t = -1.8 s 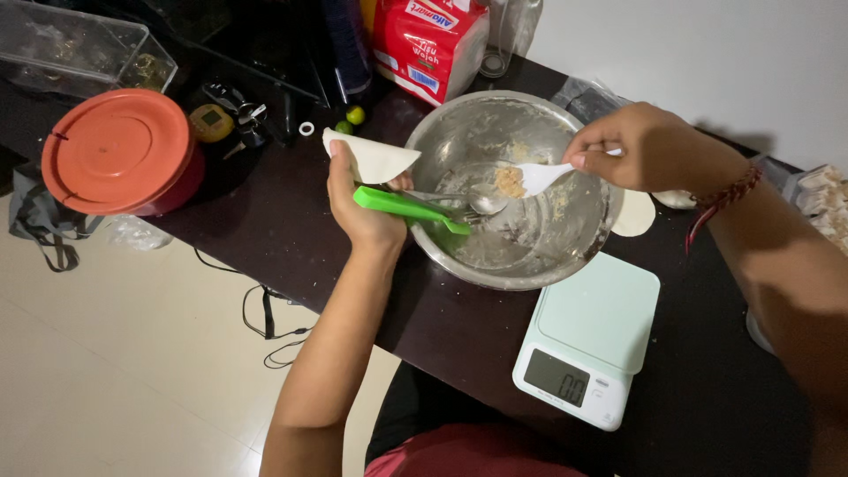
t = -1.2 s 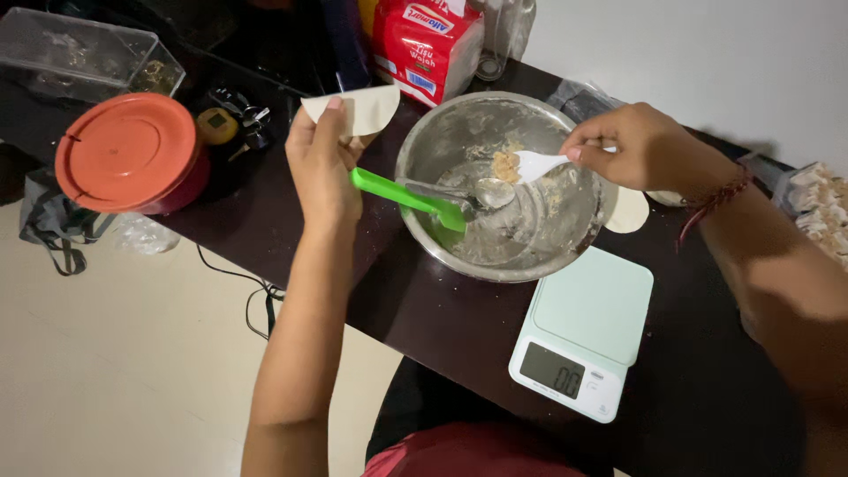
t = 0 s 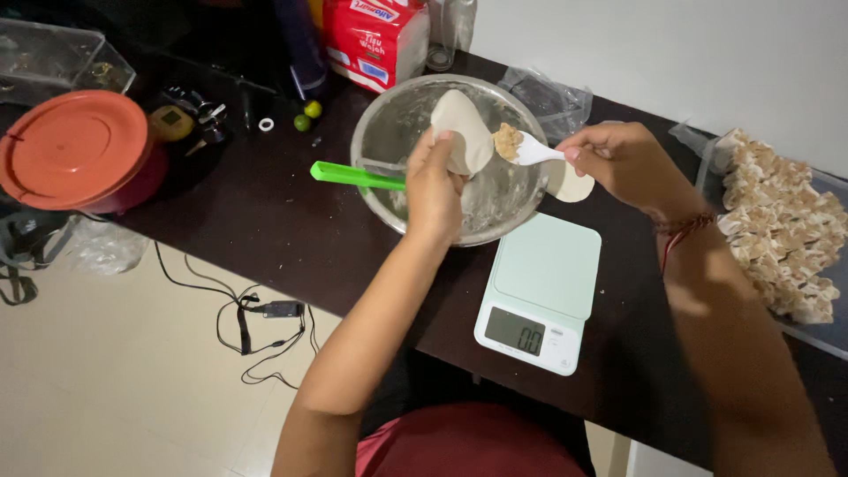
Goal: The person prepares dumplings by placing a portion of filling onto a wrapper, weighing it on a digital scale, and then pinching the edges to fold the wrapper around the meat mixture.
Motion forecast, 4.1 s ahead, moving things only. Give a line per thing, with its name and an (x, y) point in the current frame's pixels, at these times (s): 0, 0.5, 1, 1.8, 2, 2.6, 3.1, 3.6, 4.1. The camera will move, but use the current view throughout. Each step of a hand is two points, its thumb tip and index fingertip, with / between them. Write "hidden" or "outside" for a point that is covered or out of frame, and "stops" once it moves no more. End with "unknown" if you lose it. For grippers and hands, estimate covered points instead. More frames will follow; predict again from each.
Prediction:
round dumpling wrapper: (462, 131) (481, 141) (472, 143) (436, 135) (433, 138) (433, 137) (434, 138) (429, 144) (428, 148)
white plastic spoon: (551, 154) (533, 123) (532, 143) (494, 127) (492, 128) (495, 153) (483, 147) (471, 141) (458, 135)
left hand: (442, 139)/(447, 121) (455, 137)/(464, 129) (442, 136)/(453, 130) (408, 134)/(417, 123) (406, 137)/(415, 126) (404, 137)/(414, 126) (405, 142)/(414, 126) (402, 148)/(408, 132) (402, 150)/(408, 135)
right hand: (568, 151)/(559, 153) (553, 135)/(543, 123) (553, 147)/(539, 144) (522, 128)/(520, 133) (522, 129)/(526, 133) (520, 140)/(523, 149) (513, 126)/(508, 143) (499, 141)/(496, 158) (482, 135)/(485, 143)

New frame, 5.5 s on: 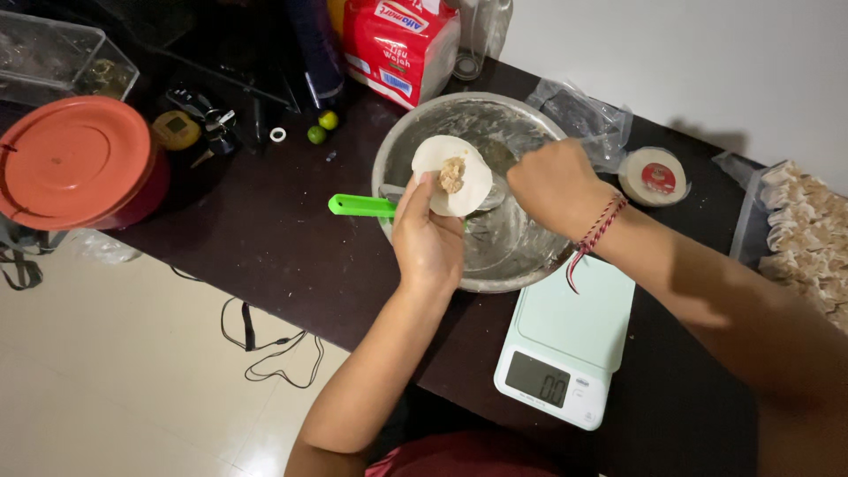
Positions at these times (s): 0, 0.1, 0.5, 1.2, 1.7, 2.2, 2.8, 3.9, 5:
round dumpling wrapper: (452, 175) (453, 175) (453, 174) (486, 184) (482, 182) (467, 178) (525, 202) (472, 177) (462, 177)
white plastic spoon: hidden hidden hidden hidden hidden (561, 199) (582, 184) (565, 153) (525, 179)
left hand: (423, 181)/(427, 161) (424, 181)/(428, 161) (423, 182)/(427, 162) (456, 192)/(461, 173) (458, 186)/(461, 164) (442, 188)/(444, 166) (483, 190)/(496, 177) (434, 173)/(453, 158) (429, 178)/(440, 160)
right hand: (540, 179)/(536, 196) (543, 180)/(542, 194) (536, 171)/(533, 186) (558, 176)/(558, 193) (550, 198)/(555, 209) (577, 188)/(587, 195) (595, 190)/(592, 188) (585, 171)/(585, 168) (541, 181)/(555, 187)

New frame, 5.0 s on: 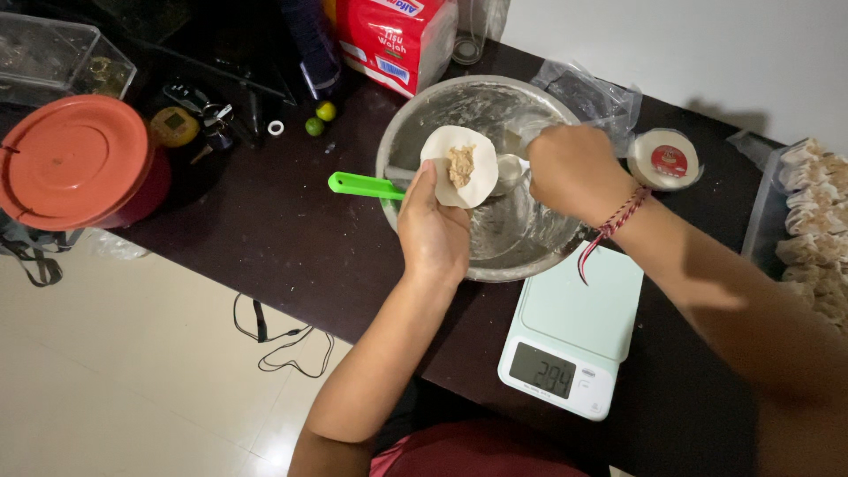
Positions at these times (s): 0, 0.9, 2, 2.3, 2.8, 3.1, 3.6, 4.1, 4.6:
round dumpling wrapper: (460, 166) (461, 164) (455, 164) (456, 165) (455, 165) (454, 163) (482, 165) (487, 164) (592, 239)
white plastic spoon: (525, 166) (519, 174) (527, 165) (524, 172) (530, 174) (568, 151) (537, 178) (571, 166) (682, 245)
left hand: (426, 167)/(438, 149) (427, 172)/(438, 153) (425, 172)/(429, 154) (427, 167)/(431, 148) (426, 171)/(429, 156) (422, 172)/(429, 156) (437, 158)/(457, 148) (444, 158)/(462, 147) (559, 224)/(581, 212)
right hand: (542, 167)/(557, 173) (532, 167)/(541, 183) (543, 176)/(562, 176) (540, 179)/(555, 187) (550, 167)/(558, 184) (597, 145)/(589, 158) (578, 175)/(548, 177) (595, 174)/(594, 169) (710, 258)/(691, 251)

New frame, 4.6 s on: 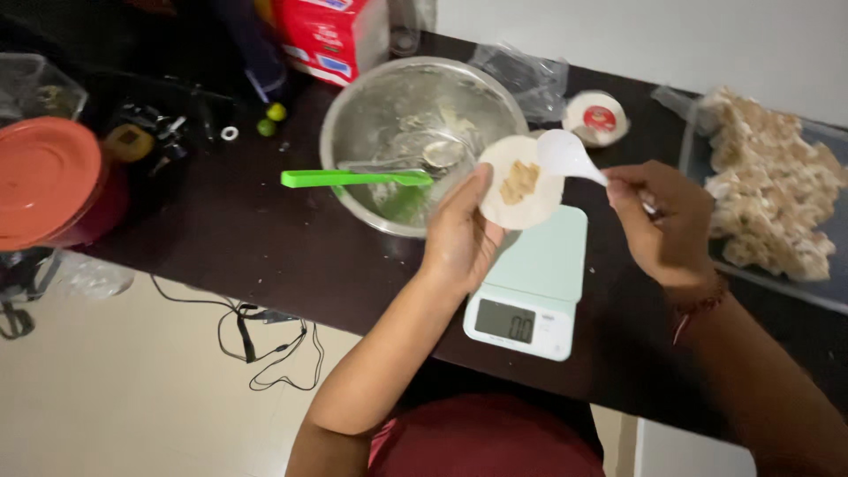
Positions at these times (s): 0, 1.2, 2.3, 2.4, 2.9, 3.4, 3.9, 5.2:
round dumpling wrapper: (521, 183) (556, 245) (547, 243) (547, 243) (547, 243) (549, 241) (546, 240) (570, 229)
white plastic spoon: (596, 175) (613, 246) (620, 246) (617, 248) (597, 249) (594, 262) (595, 263) (621, 254)
left hand: (485, 171)/(507, 160) (552, 226)/(555, 193) (510, 234)/(527, 207) (507, 235)/(523, 209) (511, 237)/(526, 213) (528, 229)/(529, 215) (513, 227)/(513, 221) (553, 217)/(548, 196)
right hand: (619, 181)/(605, 179) (627, 254)/(616, 246) (625, 254)/(624, 244) (621, 254)/(622, 244) (612, 263)/(614, 253) (618, 269)/(615, 275) (613, 270)/(609, 270) (633, 267)/(637, 258)

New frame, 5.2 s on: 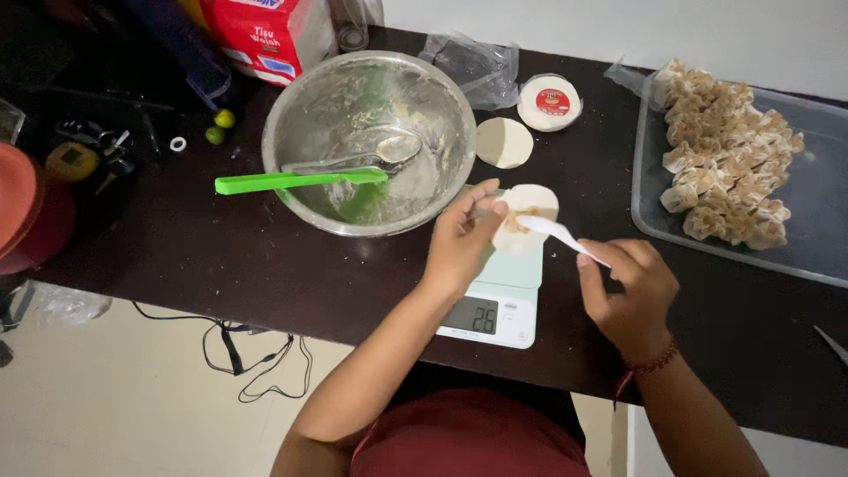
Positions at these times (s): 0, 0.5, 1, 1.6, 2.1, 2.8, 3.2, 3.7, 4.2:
round dumpling wrapper: (522, 219) (536, 163) (521, 151) (439, 112) (431, 111) (433, 111) (429, 119) (423, 117) (431, 116)
white plastic spoon: (570, 240) (604, 191) (559, 173) (478, 132) (462, 120) (466, 120) (467, 133) (467, 135) (453, 133)
left hand: (502, 207)/(498, 186) (501, 152)/(524, 148) (490, 152)/(516, 140) (405, 116)/(433, 102) (408, 121)/(429, 150) (401, 116)/(428, 101) (397, 124)/(423, 118) (387, 126)/(414, 111) (398, 124)/(426, 115)
right hand: (584, 252)/(583, 243) (633, 204)/(610, 191) (605, 185)/(573, 180) (550, 148)/(504, 145) (531, 134)/(484, 127) (545, 134)/(490, 123) (537, 146)/(492, 137) (523, 151)/(493, 139) (525, 152)/(478, 141)

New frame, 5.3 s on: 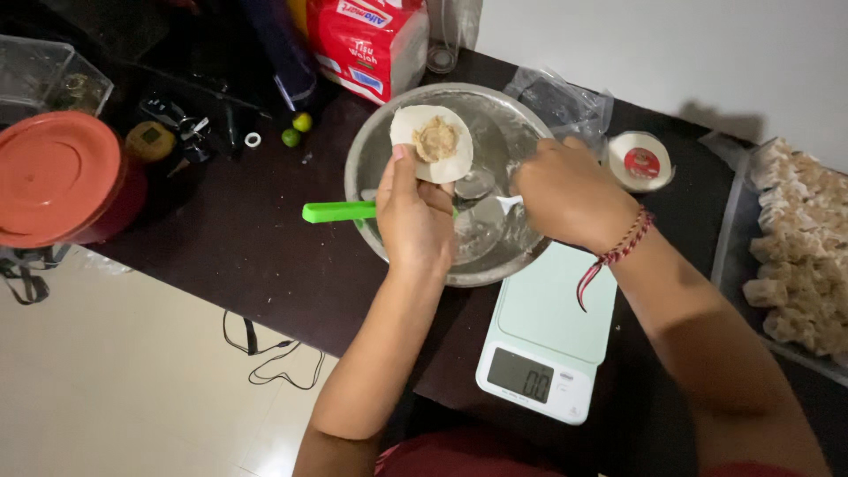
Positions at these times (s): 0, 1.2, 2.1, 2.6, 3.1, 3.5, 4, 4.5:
round dumpling wrapper: (432, 143) (434, 136) (504, 206) (631, 218) (631, 236) stops
white plastic spoon: (514, 201) (549, 193) stops
metal fork: (371, 195) hidden (639, 224) outside (744, 353) (721, 352) stops
left hand: (394, 149)/(414, 133) (390, 142)/(413, 120) (455, 211)/(480, 181) (591, 202)/(621, 197) (597, 216)/(624, 218) (592, 221)/(624, 217) stops
right hand: (533, 202)/(536, 199) (426, 193)/(441, 190) (623, 167)/(612, 177) (822, 430)/(823, 368) (718, 360)/(715, 351) (700, 372)/(693, 362) stops

